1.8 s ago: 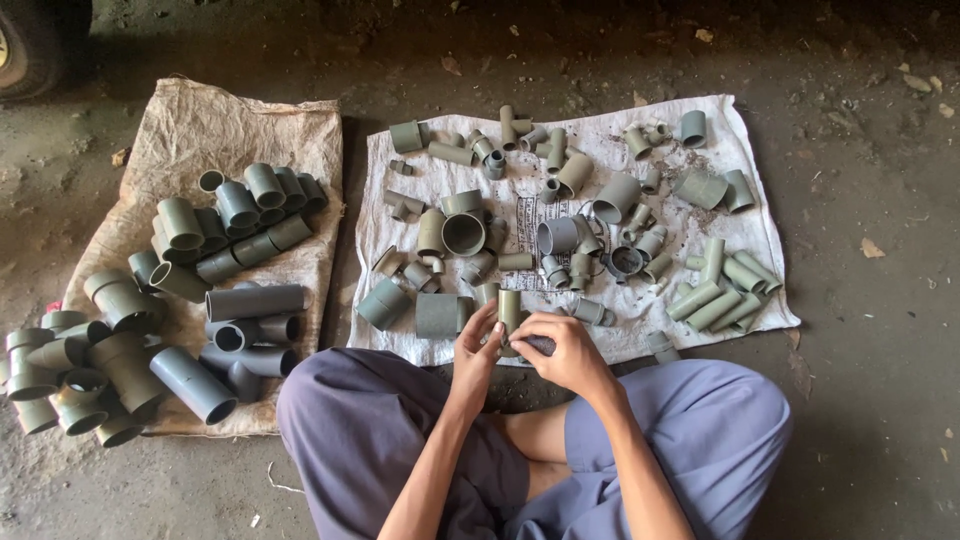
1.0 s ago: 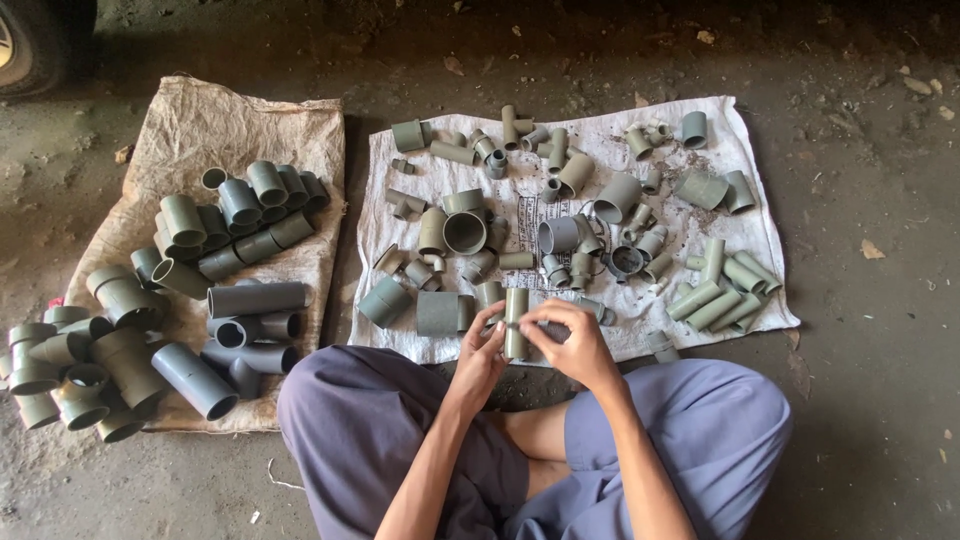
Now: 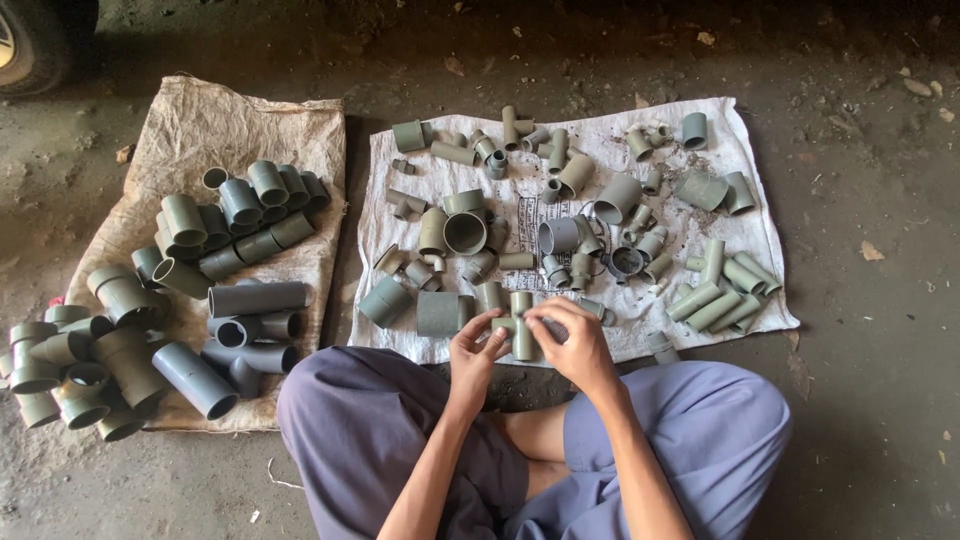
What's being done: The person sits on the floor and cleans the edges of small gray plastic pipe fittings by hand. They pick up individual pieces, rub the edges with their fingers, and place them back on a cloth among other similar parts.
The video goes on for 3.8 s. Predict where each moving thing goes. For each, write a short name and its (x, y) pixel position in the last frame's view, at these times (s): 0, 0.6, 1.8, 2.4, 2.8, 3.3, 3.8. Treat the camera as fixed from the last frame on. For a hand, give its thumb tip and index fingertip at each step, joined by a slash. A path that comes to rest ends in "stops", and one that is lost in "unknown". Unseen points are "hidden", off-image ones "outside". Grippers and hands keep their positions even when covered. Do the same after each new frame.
left hand: (506, 328)/(501, 309) (509, 331)/(503, 311) (525, 335)/(521, 316) (489, 323)/(493, 307) (507, 329)/(496, 309) stops
right hand: (528, 317)/(523, 318) (525, 330)/(521, 329) (551, 302)/(547, 300) (534, 311)/(534, 304) (525, 320)/(521, 321) (530, 319)/(525, 316) (521, 326)/(519, 326)

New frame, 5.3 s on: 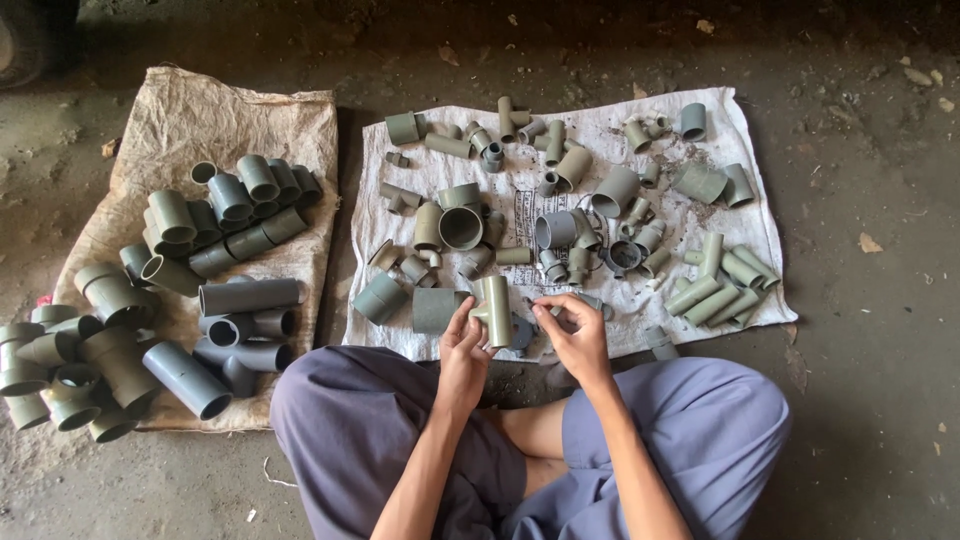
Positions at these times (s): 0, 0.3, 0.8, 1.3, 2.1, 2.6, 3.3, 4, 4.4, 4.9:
olive-gray plastic tee fitting: (497, 312) (486, 309) (486, 309) (491, 322) (494, 331) (495, 330) (489, 333) (507, 346) (514, 349) (499, 332)
left hand: (473, 319)/(472, 301) (464, 320)/(462, 301) (466, 315)/(467, 294) (472, 316)/(484, 298) (474, 316)/(482, 296) (472, 316)/(475, 298) (477, 316)/(484, 294) (492, 327)/(489, 300) (501, 331)/(496, 302) (481, 319)/(482, 298)
right hand: (534, 312)/(532, 305) (508, 327)/(505, 325) (529, 310)/(527, 304) (506, 322)/(506, 317) (512, 324)/(513, 324) (519, 319)/(515, 321) (527, 308)/(523, 306) (526, 324)/(514, 315) (534, 322)/(526, 314) (528, 312)/(529, 305)

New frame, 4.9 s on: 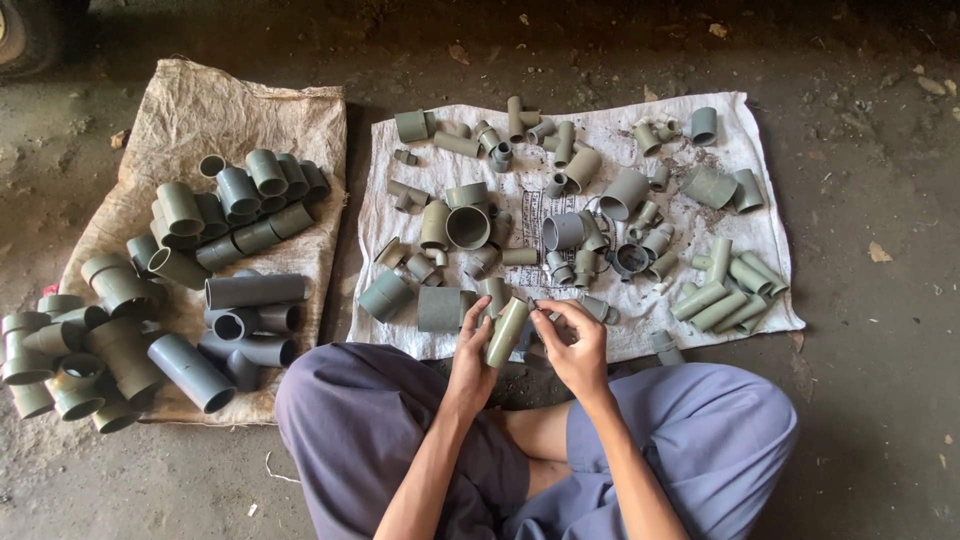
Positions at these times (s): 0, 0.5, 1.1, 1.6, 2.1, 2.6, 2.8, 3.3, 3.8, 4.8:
olive-gray plastic tee fitting: (507, 333) (528, 329) (522, 331) (531, 326) (523, 323) (527, 318) (520, 323) (516, 323) (518, 323) (525, 317)
left hand: (488, 319)/(490, 298) (511, 326)/(506, 297) (515, 331)/(498, 304) (530, 336)/(514, 310) (519, 331)/(497, 309) (530, 336)/(518, 328) (515, 326)/(483, 312) (513, 324)/(498, 298) (503, 321)/(495, 302) (512, 321)/(505, 303)
right hand: (538, 314)/(538, 306) (548, 308)/(546, 300) (534, 322)/(532, 319) (559, 303)/(553, 299) (555, 303)/(549, 299) (563, 298)/(557, 295) (556, 297)/(555, 290) (526, 322)/(519, 318) (548, 316)/(546, 309) (532, 311)/(530, 306)

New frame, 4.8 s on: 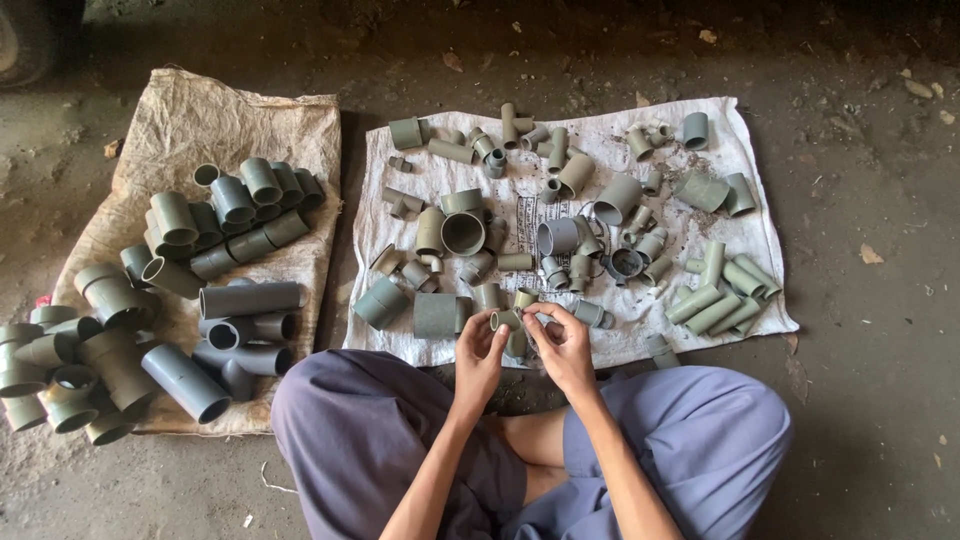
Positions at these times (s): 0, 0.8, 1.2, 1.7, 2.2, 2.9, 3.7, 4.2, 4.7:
olive-gray plastic tee fitting: (519, 322) (513, 319) (504, 317) (502, 315) (506, 317) (512, 318) (508, 318) (511, 318) (506, 309)
right hand: (526, 317)/(523, 312) (533, 316)/(528, 313) (507, 355)/(502, 352) (508, 341)/(502, 343) (532, 318)/(527, 313) (534, 313)/(530, 311) (516, 332)/(513, 322) (527, 323)/(524, 315) (530, 319)/(528, 312)

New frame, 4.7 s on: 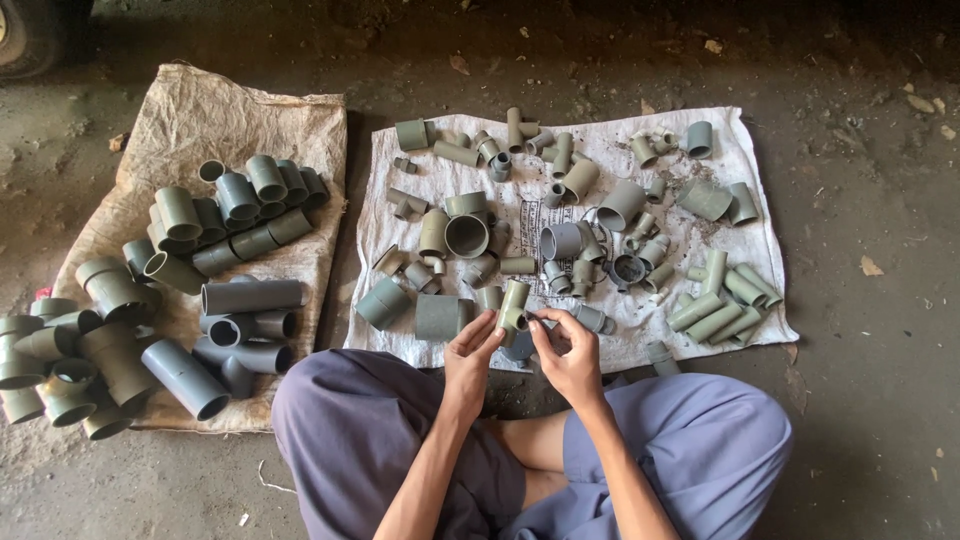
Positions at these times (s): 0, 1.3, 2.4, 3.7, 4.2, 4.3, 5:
olive-gray plastic tee fitting: (510, 312) (500, 324) (477, 306) (494, 309) stops
left hand: (505, 331)/(492, 311) (511, 333)/(492, 300) (487, 324)/(477, 310) (495, 332)/(483, 320) (496, 328)/(496, 314) (497, 329)/(489, 311) (496, 330)/(509, 325)
right hand: (535, 323)/(532, 316) (534, 326)/(531, 326) (506, 345)/(502, 326) (506, 354)/(494, 354) (503, 347)/(497, 343) (500, 349)/(494, 333) (497, 353)/(490, 343)

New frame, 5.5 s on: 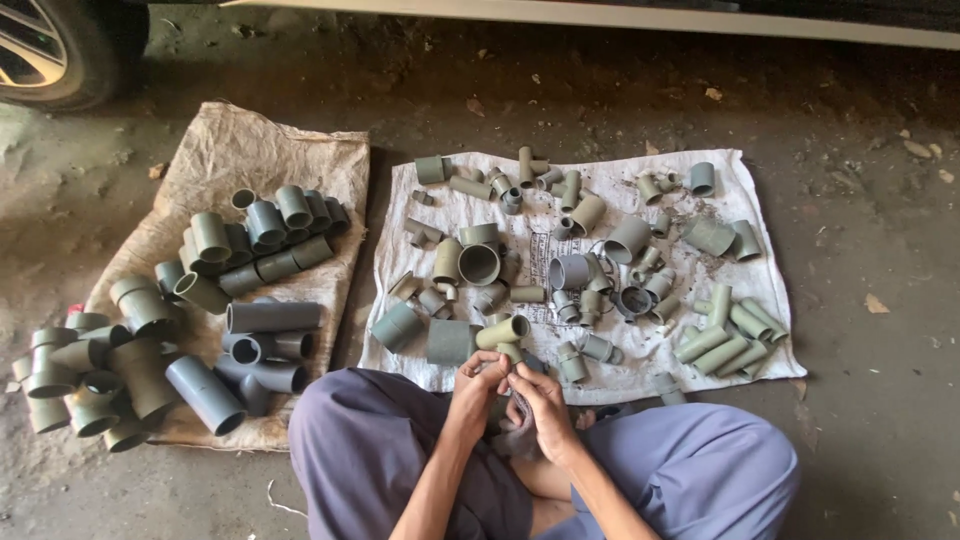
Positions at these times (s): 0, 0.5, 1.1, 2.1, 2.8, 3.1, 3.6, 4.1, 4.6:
olive-gray plastic tee fitting: (502, 333) (504, 331) (506, 325) (502, 328) (492, 326) (494, 329) (495, 331) (508, 329) (479, 341)
small gray rag: (518, 429) (513, 425) hidden hidden (539, 404) hidden hidden hidden hidden
left hand: (509, 359)/(501, 362) (509, 356)/(516, 356) (502, 348)/(503, 373) (496, 346)/(506, 359) (478, 339)/(497, 346) (483, 342)/(499, 348) (479, 337)/(496, 348) (517, 354)/(511, 349) (501, 343)/(501, 329)
right hand: (509, 378)/(499, 380) (507, 376)/(503, 383) (505, 373)/(498, 353) (500, 379)/(497, 356) (549, 352)/(540, 324) (536, 360)/(531, 333) (527, 367)/(521, 349) (530, 354)/(522, 358) (514, 362)/(509, 350)

